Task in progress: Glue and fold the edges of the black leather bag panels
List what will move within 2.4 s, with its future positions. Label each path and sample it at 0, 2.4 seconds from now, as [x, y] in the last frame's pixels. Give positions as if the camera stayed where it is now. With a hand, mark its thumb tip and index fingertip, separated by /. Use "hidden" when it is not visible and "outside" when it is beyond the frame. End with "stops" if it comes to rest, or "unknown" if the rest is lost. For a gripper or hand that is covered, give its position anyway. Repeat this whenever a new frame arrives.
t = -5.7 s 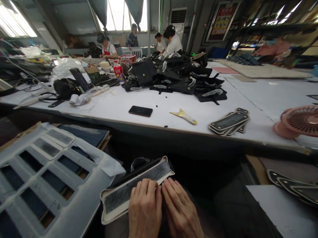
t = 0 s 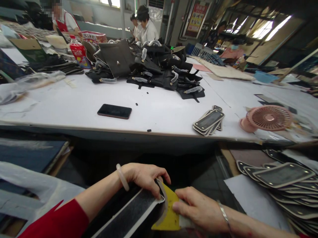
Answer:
black leather bag with white-edged base panel: [127, 215] outside
yellow notched scraper tool: [171, 210] [147, 228]
left hand: [159, 209]/[170, 187] [159, 184]/[159, 178]
right hand: [174, 208]/[178, 215] [147, 216]/outside

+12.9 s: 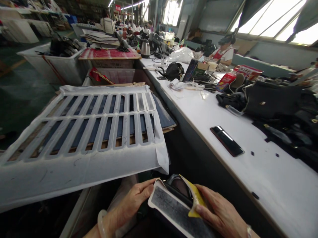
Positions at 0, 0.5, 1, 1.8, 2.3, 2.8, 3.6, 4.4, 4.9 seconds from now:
black leather bag with white-edged base panel: [179, 210] [178, 212] [179, 211] [175, 207] [175, 207] [175, 209] [181, 215] [189, 221] [190, 222]
yellow notched scraper tool: [195, 197] [181, 187] [170, 179] [161, 176] [161, 176] [162, 177] [166, 183] [170, 192] [178, 195]
left hand: [156, 185]/[164, 182] [158, 187]/[165, 192] [158, 186]/[160, 198] [155, 184]/[152, 173] [155, 183]/[157, 172] [155, 186]/[157, 185] [158, 187]/[159, 187] [156, 182]/[158, 192] [158, 183]/[167, 182]
right hand: [195, 204]/[192, 190] [178, 194]/[183, 185] [161, 178]/[168, 175] [145, 172]/[156, 168] [145, 172]/[155, 169] [145, 171]/[156, 171] [148, 172]/[161, 177] [158, 175]/[168, 187] [167, 171]/[180, 190]

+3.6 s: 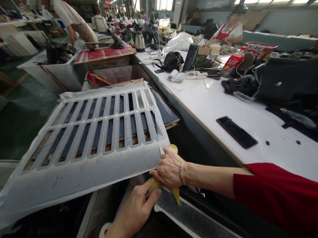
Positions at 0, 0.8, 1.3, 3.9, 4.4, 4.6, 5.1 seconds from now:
black leather bag with white-edged base panel: [189, 216] [197, 223] [199, 224] stops
yellow notched scraper tool: [170, 184] [175, 193] [184, 196] [156, 229] [158, 225] stops
left hand: [161, 190]/[164, 188] [159, 185]/[161, 195] [160, 186]/[171, 184] unknown
right hand: [150, 174]/[165, 178] [161, 176]/[173, 187] [169, 172]/[186, 191] [155, 218]/[137, 222] [158, 213]/[138, 216] [158, 213]/[138, 217] [156, 213]/[137, 220]

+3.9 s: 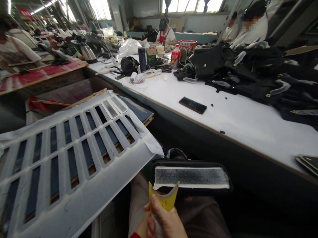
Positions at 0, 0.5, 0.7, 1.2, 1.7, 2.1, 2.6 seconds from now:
yellow notched scraper tool: [162, 202] [162, 199] [162, 200] [164, 199] [166, 196] [169, 193] [171, 193]
right hand: [157, 193]/[146, 210] [159, 188]/[145, 206] [158, 189]/[145, 206] [157, 190]/[145, 209] [159, 188]/[150, 211] [162, 185]/[152, 210] [168, 186]/[155, 214]

